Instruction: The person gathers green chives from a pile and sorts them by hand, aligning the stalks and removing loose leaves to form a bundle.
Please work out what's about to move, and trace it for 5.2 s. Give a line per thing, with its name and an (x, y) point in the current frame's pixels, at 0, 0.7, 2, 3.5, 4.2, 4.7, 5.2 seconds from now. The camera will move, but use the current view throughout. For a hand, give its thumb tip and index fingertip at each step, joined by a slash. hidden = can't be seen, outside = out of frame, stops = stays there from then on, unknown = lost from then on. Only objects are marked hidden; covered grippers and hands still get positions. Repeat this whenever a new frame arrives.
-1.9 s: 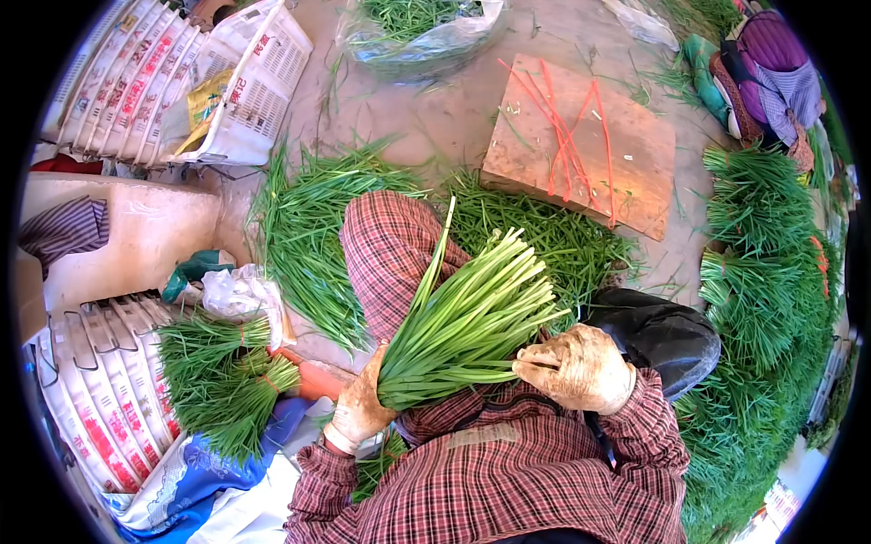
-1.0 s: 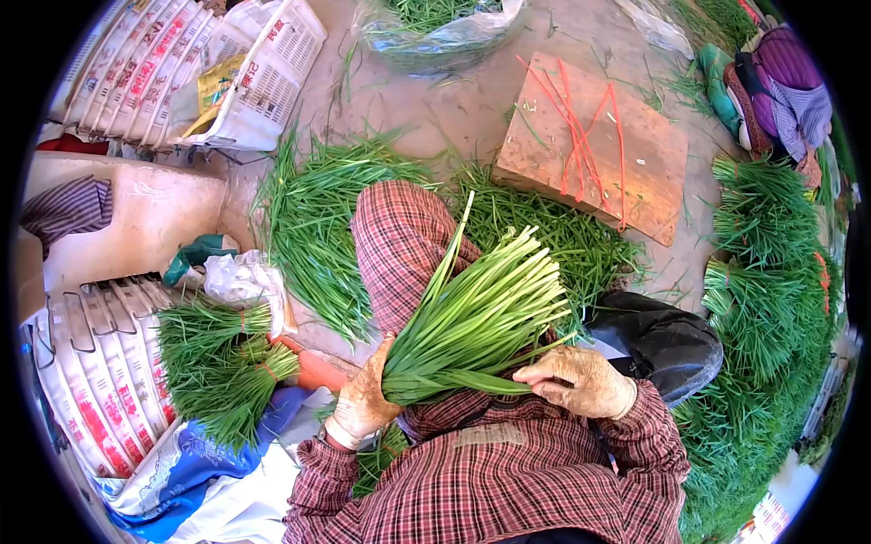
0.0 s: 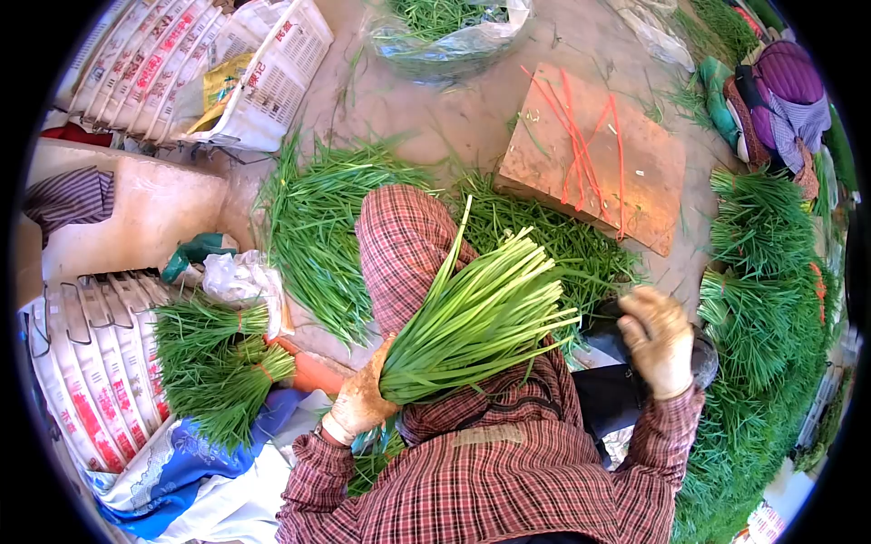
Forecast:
bunch of green chives: (465, 326) (462, 317) (486, 337) (493, 344) (473, 330) (456, 318) (464, 318)
left hand: (408, 396)/(390, 335) (409, 407)/(391, 336) (396, 389)/(403, 346) (386, 388)/(416, 354) (413, 412)/(412, 359) (421, 420)/(436, 393) (416, 416)/(432, 386)
right hand: (623, 326)/(627, 307) (512, 344)/(506, 328) (557, 279)/(544, 261) (572, 287)/(572, 270) (607, 265)/(607, 266) (591, 296)/(574, 290) (546, 287)/(555, 257)

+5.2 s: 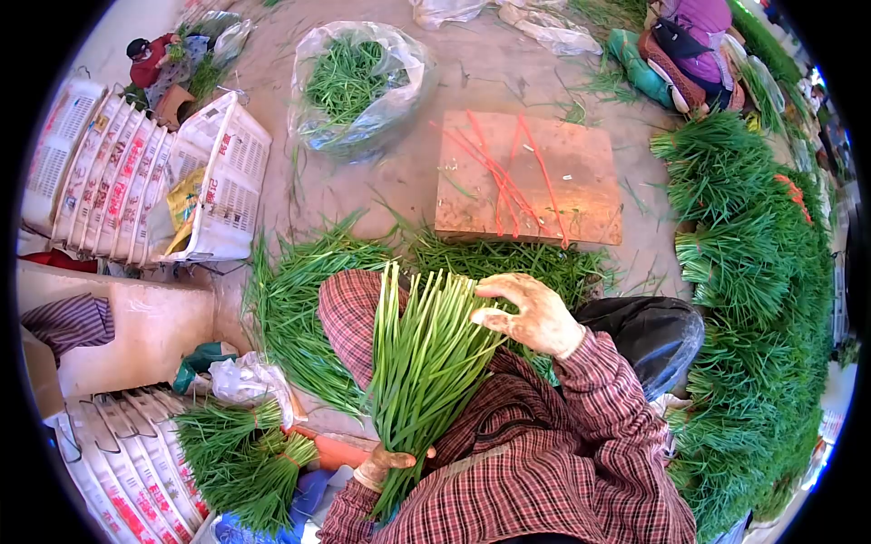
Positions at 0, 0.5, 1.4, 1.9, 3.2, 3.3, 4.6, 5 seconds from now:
bunch of green chives: (425, 367) (428, 363) (426, 365) (427, 363) (437, 373) (435, 369) (442, 361) (445, 370)
left hand: (413, 460)/(425, 432) (411, 457)/(423, 432) (418, 459)/(428, 427) (425, 461)/(432, 426) (428, 467)/(427, 431) (426, 466)/(426, 429) (445, 378)/(393, 312) (454, 360)/(422, 313)
right hand: (479, 321)/(483, 292) (531, 315)/(529, 284) (506, 347)/(504, 334) (483, 378)/(487, 365) (523, 268)/(525, 266) (558, 272)/(567, 256) (465, 323)/(455, 300) (473, 334)/(457, 299)

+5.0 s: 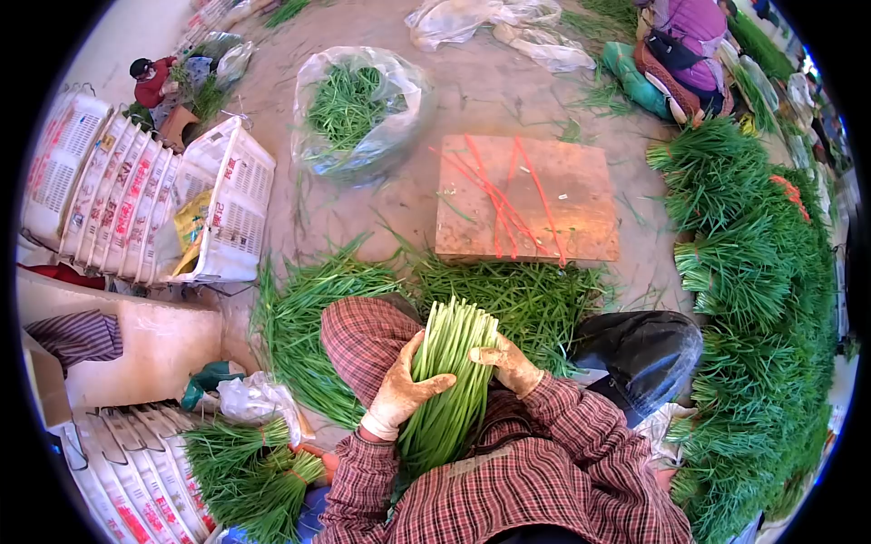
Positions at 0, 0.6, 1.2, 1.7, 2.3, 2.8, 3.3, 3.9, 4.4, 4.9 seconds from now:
bunch of green chives: (446, 388) (448, 386) (460, 394) (468, 398) (462, 396) (449, 395) (447, 394) (454, 397) stops
left hand: (454, 378)/(423, 334) (449, 387)/(438, 344) (438, 405)/(467, 378) (444, 408)/(467, 379) (449, 398)/(465, 374) (429, 384)/(453, 368) (429, 378)/(451, 367) (442, 383)/(456, 365) (444, 388)/(461, 363) (453, 392)/(459, 365)
right hand: (471, 353)/(457, 321) (460, 351)/(460, 311) (486, 353)/(466, 315) (464, 323)/(445, 288) (488, 353)/(480, 322) (482, 373)/(486, 352) (484, 371)/(487, 366) (466, 373)/(465, 345) (496, 353)/(502, 319) (497, 353)/(496, 342)

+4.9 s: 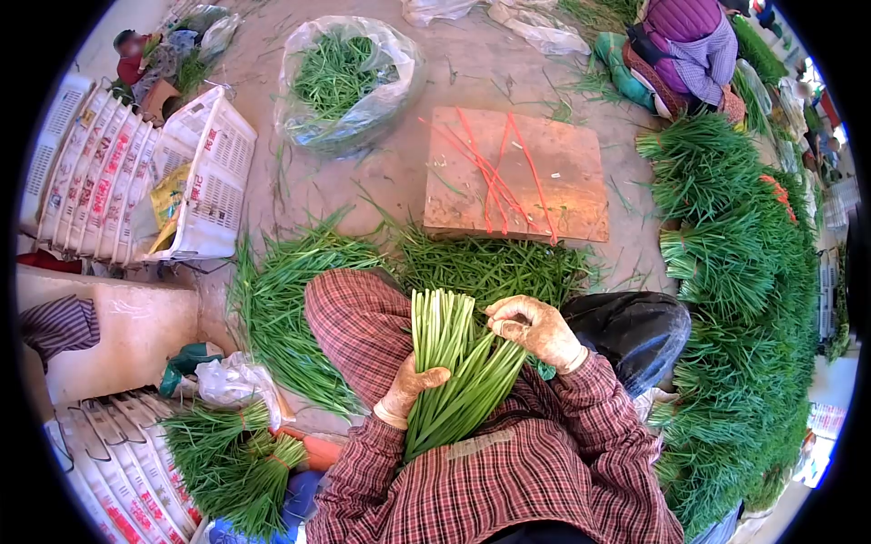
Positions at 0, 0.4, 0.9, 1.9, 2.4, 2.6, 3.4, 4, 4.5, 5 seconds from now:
bunch of green chives: (456, 374) (461, 373) (461, 374) (461, 372) (453, 387) (459, 361) (566, 281) (553, 279) (562, 319) (536, 350)
single loose chive leaf: hidden hidden hidden hidden hidden hidden hidden hidden (500, 403) (353, 354)
left hand: (450, 371)/(452, 342) (453, 375)/(458, 343) (449, 370)/(455, 341) (461, 381)/(462, 346) (471, 387)/(479, 364) (458, 383)/(462, 341) (295, 311)/(263, 263) (521, 332)/(516, 296) (534, 348)/(529, 336) (325, 289)/(330, 285)
right hand: (494, 330)/(493, 319) (489, 319)/(489, 294) (474, 325)/(475, 306) (488, 352)/(476, 298) (442, 348)/(423, 308) (477, 290)/(469, 242) (723, 156)/(712, 102) (672, 190)/(667, 122) (589, 237)/(595, 164) (597, 264)/(577, 189)

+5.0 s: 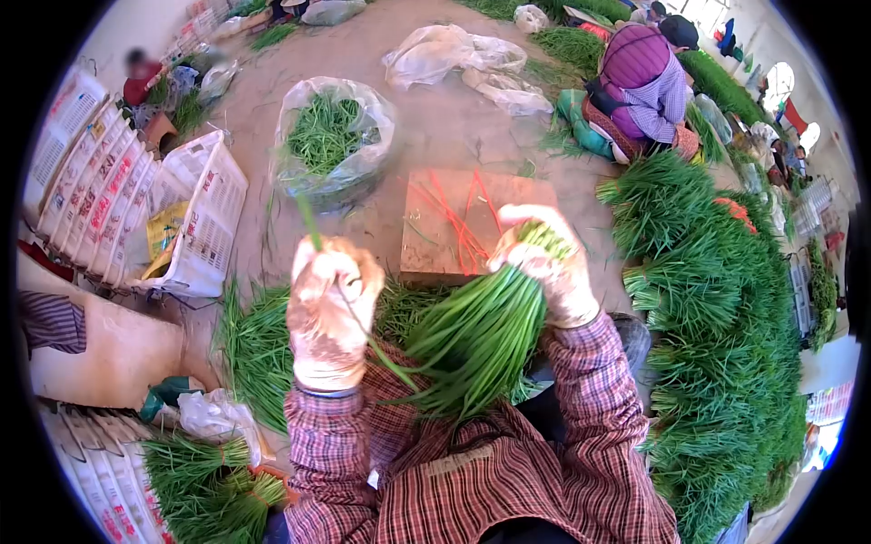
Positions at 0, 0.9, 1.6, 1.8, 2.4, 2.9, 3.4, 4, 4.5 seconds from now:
bunch of green chives: (487, 326) (456, 305) (384, 333) (364, 355) (368, 374) (373, 373) (369, 368) (359, 372) (353, 374)
left hand: (337, 263)/(339, 263) (404, 339)/(356, 247) (337, 316)/(329, 268) (329, 338)/(328, 295) (305, 363)/(305, 346) (315, 357)/(317, 343) (296, 354)/(305, 330) (299, 350)/(302, 317) (300, 346)/(302, 320)
right hand: (522, 253)/(509, 209) (367, 335)/(338, 262) (399, 364)/(396, 273) (384, 376)/(377, 314) (372, 352)/(371, 335) (359, 369)/(369, 320) (349, 340)/(357, 320) (345, 337)/(333, 303) (321, 342)/(301, 319)

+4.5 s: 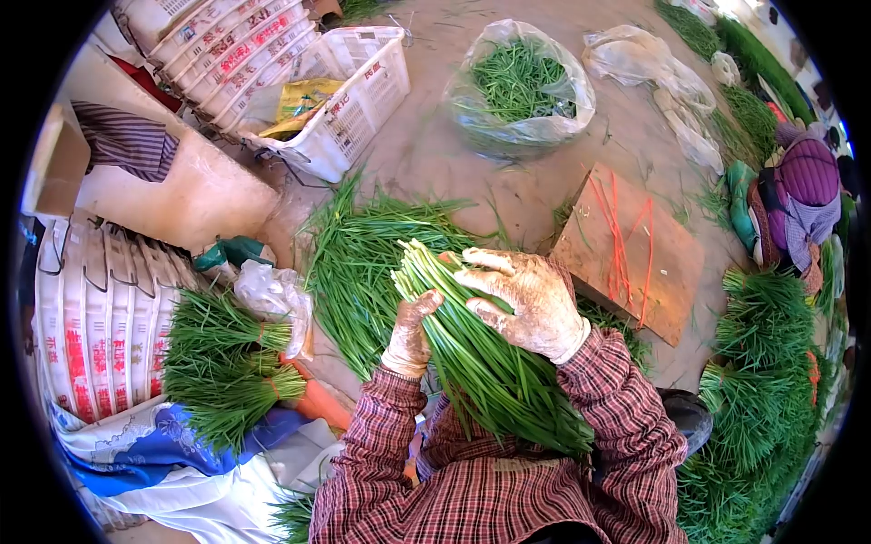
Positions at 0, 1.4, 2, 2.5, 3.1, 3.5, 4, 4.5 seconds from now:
bunch of green chives: (483, 354) (474, 354) (484, 358) (476, 366) (479, 364) (490, 371) (497, 370) (505, 364)
left hand: (439, 296)/(445, 265) (439, 296)/(444, 260) (431, 307)/(440, 263) (430, 311)/(444, 262) (435, 323)/(448, 272) (428, 343)/(452, 282) (407, 326)/(416, 288) (403, 318)/(409, 289)
right hand: (473, 309)/(465, 275) (484, 365)/(478, 340) (502, 318)/(503, 300) (449, 338)/(438, 315) (483, 297)/(491, 289) (479, 268)/(487, 265) (551, 302)/(554, 269) (511, 425)/(505, 411)

